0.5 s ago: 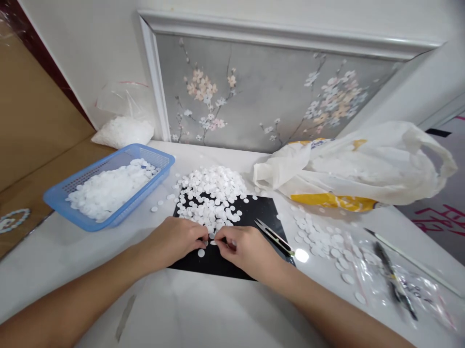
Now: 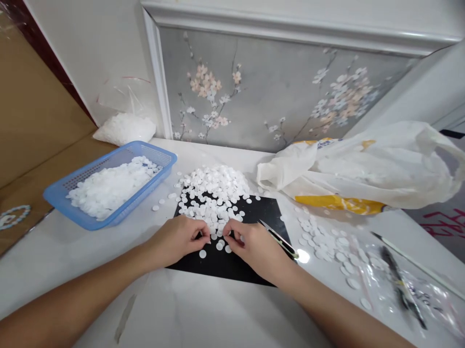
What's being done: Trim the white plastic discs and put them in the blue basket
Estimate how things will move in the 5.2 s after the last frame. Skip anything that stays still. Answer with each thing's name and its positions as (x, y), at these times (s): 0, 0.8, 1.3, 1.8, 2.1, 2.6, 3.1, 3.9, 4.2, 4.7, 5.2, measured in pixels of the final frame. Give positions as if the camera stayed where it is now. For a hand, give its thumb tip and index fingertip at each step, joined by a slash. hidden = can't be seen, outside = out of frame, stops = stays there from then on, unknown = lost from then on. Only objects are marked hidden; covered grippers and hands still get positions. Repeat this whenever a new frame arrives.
black thread snips: (279, 241) hidden hidden hidden (269, 238) (264, 230) (245, 246) (231, 248) (229, 248) stops
white plastic disc: hidden hidden hidden hidden hidden (213, 239) (221, 244) (221, 242) (221, 244) stops
left hand: (207, 238)/(204, 244) (207, 233)/(199, 244) (205, 219)/(209, 229) (195, 203)/(185, 225) (204, 215)/(206, 223) (218, 228)/(221, 238) (226, 255)/(227, 242) (226, 241)/(224, 242) (228, 244)/(226, 245) (230, 246)/(228, 249) (228, 248)/(227, 251)
right hand: (230, 240)/(224, 241) (240, 217)/(234, 225) (246, 225)/(236, 233) (217, 223)/(203, 221) (271, 240)/(269, 232) (264, 234)/(258, 235) (231, 247)/(238, 251) (239, 250)/(226, 226) (237, 252)/(225, 231) (237, 253)/(225, 237) (237, 254)/(225, 238)

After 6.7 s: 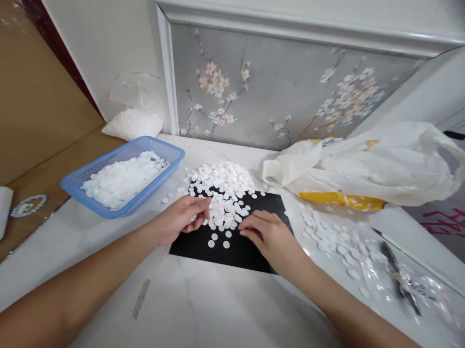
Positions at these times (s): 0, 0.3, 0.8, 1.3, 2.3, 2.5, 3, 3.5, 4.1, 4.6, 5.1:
black thread snips: (261, 239) (269, 240) (284, 241) (284, 241) hidden hidden hidden hidden hidden hidden hidden
left hand: (214, 200)/(205, 219) (216, 235)/(217, 237) (210, 221)/(204, 219) (214, 239)/(212, 242) (216, 218)/(219, 221) (215, 219)/(215, 225) (217, 229)/(215, 236) (216, 234)/(213, 239) (218, 240)/(214, 238) (215, 225)/(215, 228) (217, 234)/(218, 235)
right hand: (245, 226)/(243, 233) (231, 233)/(232, 237) (229, 247)/(229, 250) (245, 207)/(248, 212) (242, 219)/(239, 228) (235, 226)/(230, 232) (241, 235)/(242, 239) (236, 237)/(243, 238) (237, 244)/(239, 246) (236, 229)/(235, 231) (239, 208)/(243, 213)

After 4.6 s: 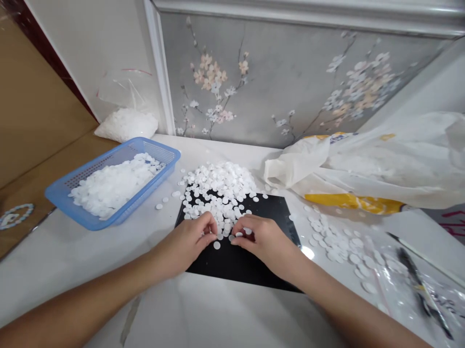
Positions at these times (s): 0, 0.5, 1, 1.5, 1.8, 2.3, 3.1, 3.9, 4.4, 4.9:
handful of white discs: hidden hidden (239, 228) (241, 229) (243, 230) (244, 237) (244, 235) (243, 244) (246, 229) (252, 232)
left hand: (213, 234)/(213, 238) (215, 244)/(216, 244) (208, 229)/(211, 225) (212, 231)/(214, 236) (212, 233)/(212, 237) (207, 232)/(208, 237) (211, 250)/(206, 250) (212, 228)/(212, 230) (214, 245)/(212, 251) (206, 232)/(207, 233)
right hand: (236, 237)/(235, 240) (238, 216)/(243, 221) (229, 228)/(227, 230) (238, 226)/(240, 228) (230, 231)/(227, 233) (235, 242)/(231, 246) (235, 242)/(234, 242) (230, 253)/(236, 256) (234, 230)/(234, 235) (239, 236)/(240, 238)

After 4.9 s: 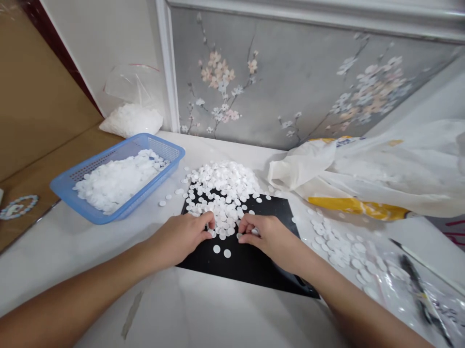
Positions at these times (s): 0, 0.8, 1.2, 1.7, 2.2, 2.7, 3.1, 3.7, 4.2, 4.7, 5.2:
handful of white discs: hidden hidden hidden hidden hidden hidden hidden (200, 252) (199, 239) hidden hidden
left hand: (208, 230)/(209, 231) (211, 225)/(209, 234) (216, 221)/(207, 233) unknown
right hand: (241, 235)/(242, 237) (236, 236)/(234, 243) (244, 238)/(238, 246) (273, 286)/(242, 273) (266, 298)/(233, 274) (225, 245)/(217, 248) (231, 238)/(234, 243) (226, 236)/(219, 238) (244, 215)/(239, 220) (234, 234)/(230, 235) (244, 252)/(243, 252)

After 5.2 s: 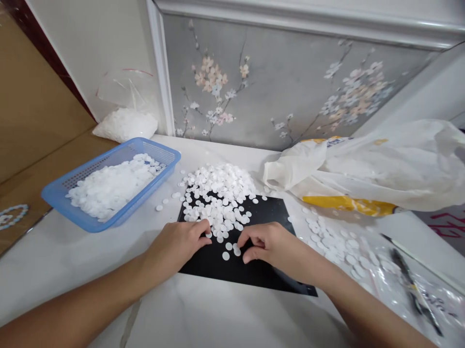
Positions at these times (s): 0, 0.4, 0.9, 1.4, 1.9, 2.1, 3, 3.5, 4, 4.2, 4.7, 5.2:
handful of white discs: hidden hidden (206, 248) (196, 226) hidden hidden hidden hidden hidden hidden hidden hidden
left hand: (208, 238)/(205, 240) (209, 233)/(205, 239) (228, 251)/(224, 251) (208, 231)/(207, 232) (215, 235)/(215, 242) (215, 232)/(215, 241) (213, 233)/(212, 238) (209, 232)/(206, 243) (214, 246)/(211, 245) (213, 237)/(210, 243) (103, 162)/(108, 165) (119, 168)/(131, 179)
right hand: (243, 254)/(242, 254) (239, 244)/(242, 246) (242, 244)/(239, 246) (233, 245)/(231, 245) (234, 235)/(233, 239) (229, 236)/(228, 241) (230, 255)/(233, 256) (230, 243)/(229, 244) (229, 237)/(225, 241) (226, 241)/(222, 246) (153, 171)/(152, 176) (168, 172)/(158, 173)

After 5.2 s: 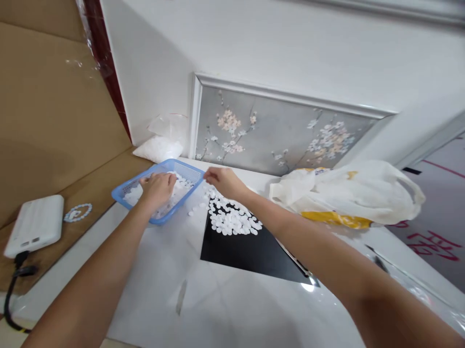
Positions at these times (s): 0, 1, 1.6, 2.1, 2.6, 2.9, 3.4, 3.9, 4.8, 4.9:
left hand: (172, 176)/(176, 185) (239, 247)/(246, 239) (236, 232)/(239, 233) (237, 235)/(238, 239) (240, 244)/(240, 243) (245, 232)/(245, 234) (257, 222)/(251, 227) (264, 226)/(257, 227) (261, 228)/(256, 226) (261, 228)/(256, 225)
right hand: (207, 181)/(198, 182) (257, 234)/(248, 230) (260, 231)/(258, 233) (259, 237)/(259, 239) (260, 230)/(256, 233) (255, 230)/(251, 236) (263, 224)/(258, 225) (259, 225)/(260, 230) (262, 222)/(260, 231) (263, 221)/(262, 231)

